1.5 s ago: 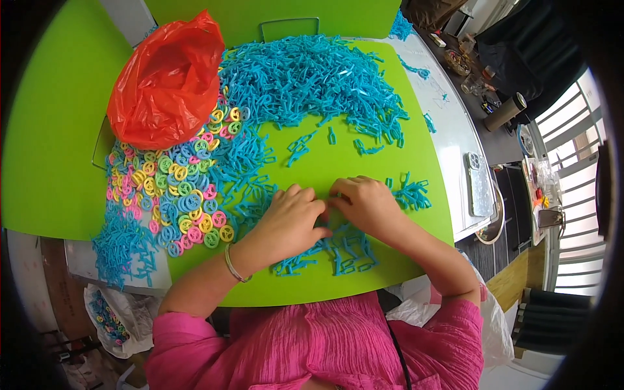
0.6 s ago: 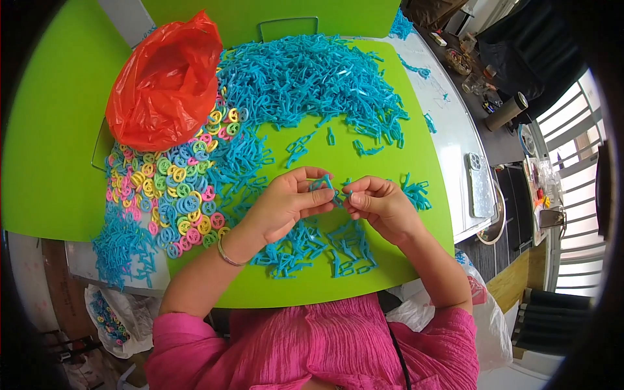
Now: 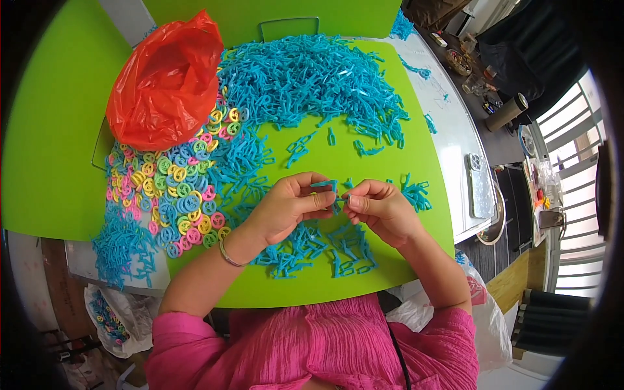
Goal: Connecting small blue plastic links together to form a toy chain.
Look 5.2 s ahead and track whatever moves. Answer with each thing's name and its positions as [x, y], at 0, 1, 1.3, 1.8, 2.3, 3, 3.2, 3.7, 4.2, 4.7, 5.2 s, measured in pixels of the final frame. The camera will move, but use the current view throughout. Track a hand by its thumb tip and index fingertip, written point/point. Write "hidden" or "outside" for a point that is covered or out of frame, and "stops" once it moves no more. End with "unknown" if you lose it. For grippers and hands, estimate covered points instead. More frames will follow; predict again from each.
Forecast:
blue plastic link: [328, 185] [332, 183] [328, 188] [328, 186] [332, 184] [329, 189] [328, 188] [330, 187] [348, 190] [427, 178] [430, 183]
left hand: [329, 196]/[333, 184] [327, 190]/[335, 181] [323, 197]/[326, 194] [326, 198]/[332, 193] [326, 190]/[335, 184] [324, 198]/[326, 191] [322, 199]/[325, 193] [325, 199]/[326, 194] [331, 203]/[328, 183] [307, 168]/[302, 142] [313, 173]/[308, 149]
right hand: [354, 199]/[350, 199] [348, 205]/[350, 198] [343, 208]/[346, 205] [345, 208]/[344, 200] [351, 202]/[349, 201] [343, 211]/[342, 206] [342, 212]/[341, 206] [341, 210]/[341, 206] [358, 211]/[358, 191] [424, 192]/[421, 178] [420, 195]/[418, 185]

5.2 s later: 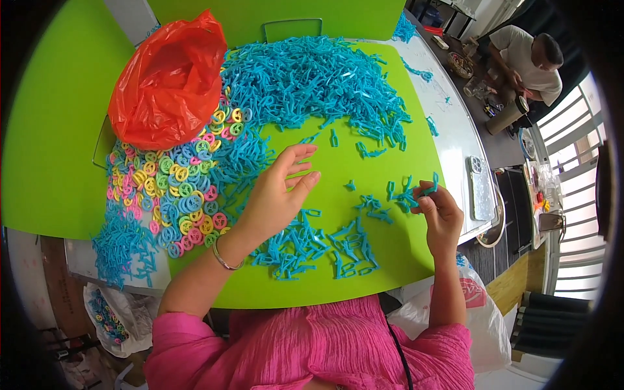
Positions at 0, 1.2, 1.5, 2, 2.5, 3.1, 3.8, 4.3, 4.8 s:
blue plastic link: hidden hidden [347, 206] [329, 194] [325, 191] [325, 197] [333, 201] [339, 190] [361, 191]
small blue plastic connector: [351, 185] [351, 185] [351, 185] [347, 192] [344, 199] [341, 204] [344, 207] hidden hidden
left hand: [317, 175]/[312, 150] [320, 199]/[314, 195] [336, 201]/[336, 206] [319, 173]/[330, 184] [329, 198]/[334, 186] [330, 206]/[340, 191] [332, 210]/[341, 194] [340, 209]/[338, 195] [343, 206]/[338, 182]
right hand: [422, 198]/[420, 187] [358, 229]/[356, 219] [359, 217]/[364, 209] [358, 189]/[356, 181] [356, 190]/[347, 193] [351, 202]/[347, 204] [348, 211]/[345, 206] [352, 207]/[349, 179] [353, 207]/[355, 184]

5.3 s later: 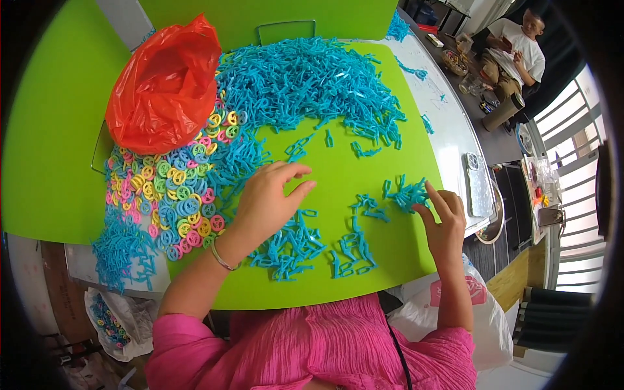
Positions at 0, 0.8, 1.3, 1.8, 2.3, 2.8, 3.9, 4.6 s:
blue plastic link: hidden [339, 206] [321, 183] [327, 179] [329, 181] [335, 184] [364, 201] [362, 201]
left hand: [307, 182]/[304, 166] [328, 197]/[328, 206] [314, 183]/[321, 180] [318, 188]/[325, 180] [323, 195]/[329, 187] [328, 201]/[331, 193] [334, 208]/[340, 197] [321, 185]/[330, 183]
right hand: [419, 208]/[429, 186] [346, 215]/[348, 205] [363, 211]/[358, 196] [345, 204]/[348, 197] [340, 207]/[345, 204] [339, 208]/[341, 198] [372, 212]/[378, 209] [375, 213]/[377, 206]

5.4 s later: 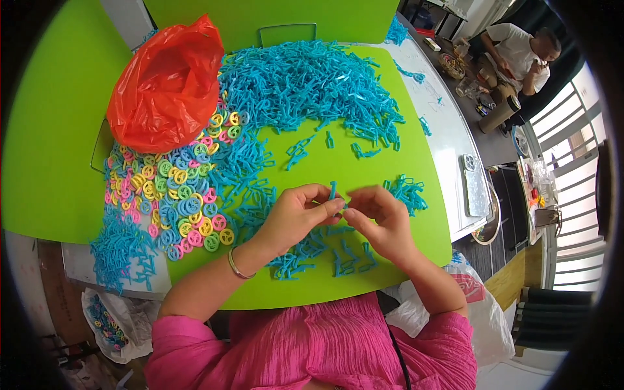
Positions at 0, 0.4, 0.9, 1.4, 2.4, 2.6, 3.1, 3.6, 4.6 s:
blue plastic link: [333, 193] [338, 190] [338, 193] [340, 198] [333, 200] [336, 209] [334, 200] [339, 210] [335, 196]
blue plastic link: hidden hidden hidden [356, 151] [356, 151] [355, 154] [352, 161] [349, 185] hidden
left hand: [338, 203]/[344, 203] [328, 191]/[340, 184] [330, 198]/[340, 189] [332, 202]/[342, 196] [335, 196]/[344, 197] [339, 205]/[347, 211] [324, 195]/[340, 192] [331, 204]/[348, 200] [333, 202]/[328, 192]
right hand: [351, 211]/[350, 205] [355, 208]/[349, 200] [359, 202]/[352, 201] [357, 203]/[353, 204] [362, 182]/[359, 182] [363, 148]/[371, 147] [364, 159]/[361, 157] [354, 187]/[352, 181] [352, 189]/[346, 194]

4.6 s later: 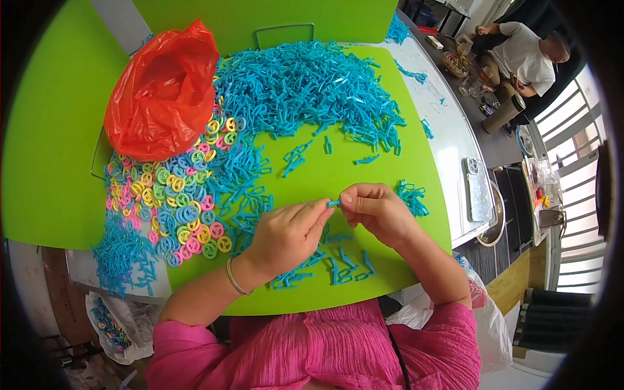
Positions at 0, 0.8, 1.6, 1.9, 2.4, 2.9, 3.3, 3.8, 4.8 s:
blue plastic link: [331, 205] [345, 224] [343, 223] [340, 208] [339, 220] [332, 215] [331, 215] [330, 216] [341, 219]
blue plastic link: hidden hidden hidden hidden hidden hidden [350, 185] [356, 190] [344, 198]
left hand: [329, 211]/[324, 201] [337, 237]/[348, 210] [329, 219]/[335, 208] [318, 213]/[326, 200] [318, 215]/[325, 208] [316, 205]/[326, 197] [315, 200]/[325, 193] [315, 201]/[324, 195] [328, 211]/[329, 209]
right hand: [349, 197]/[344, 202] [362, 201]/[351, 203] [350, 166]/[350, 135] [356, 184]/[350, 165] [357, 129]/[356, 123] [370, 147]/[366, 135] [358, 185]/[347, 176] [354, 203]/[351, 182] [352, 199]/[343, 195]

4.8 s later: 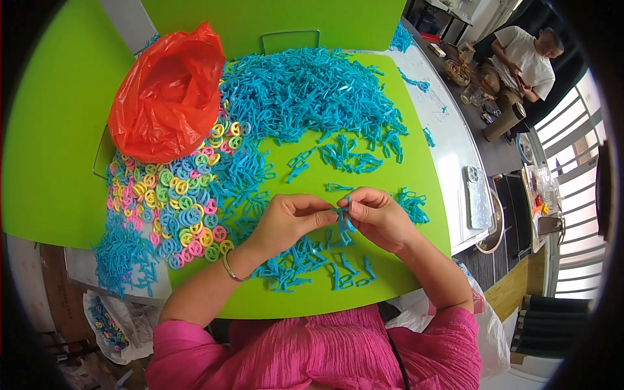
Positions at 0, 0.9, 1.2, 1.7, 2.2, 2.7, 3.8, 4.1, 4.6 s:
blue plastic link: [344, 225] [337, 240] [346, 233] hidden hidden hidden hidden hidden hidden
blue plastic link: [348, 205] [342, 223] [348, 215] hidden hidden hidden hidden hidden hidden
cluster of joined blue links: hidden hidden hidden hidden hidden hidden [404, 203] [368, 197] [364, 210]
left hand: [332, 217]/[333, 215] [331, 233]/[325, 230] [338, 228]/[331, 224] [123, 242]/[122, 229] [184, 215]/[177, 198] [338, 215]/[338, 204] [370, 201]/[363, 197] [357, 197]/[371, 195] [344, 197]/[352, 187]
right hand: [355, 205]/[346, 201] [345, 226]/[340, 223] [351, 216]/[346, 213] [387, 181]/[387, 171] [395, 184]/[396, 177] [371, 216]/[372, 204] [404, 209]/[401, 197] [377, 216]/[378, 207] [379, 213]/[384, 207]

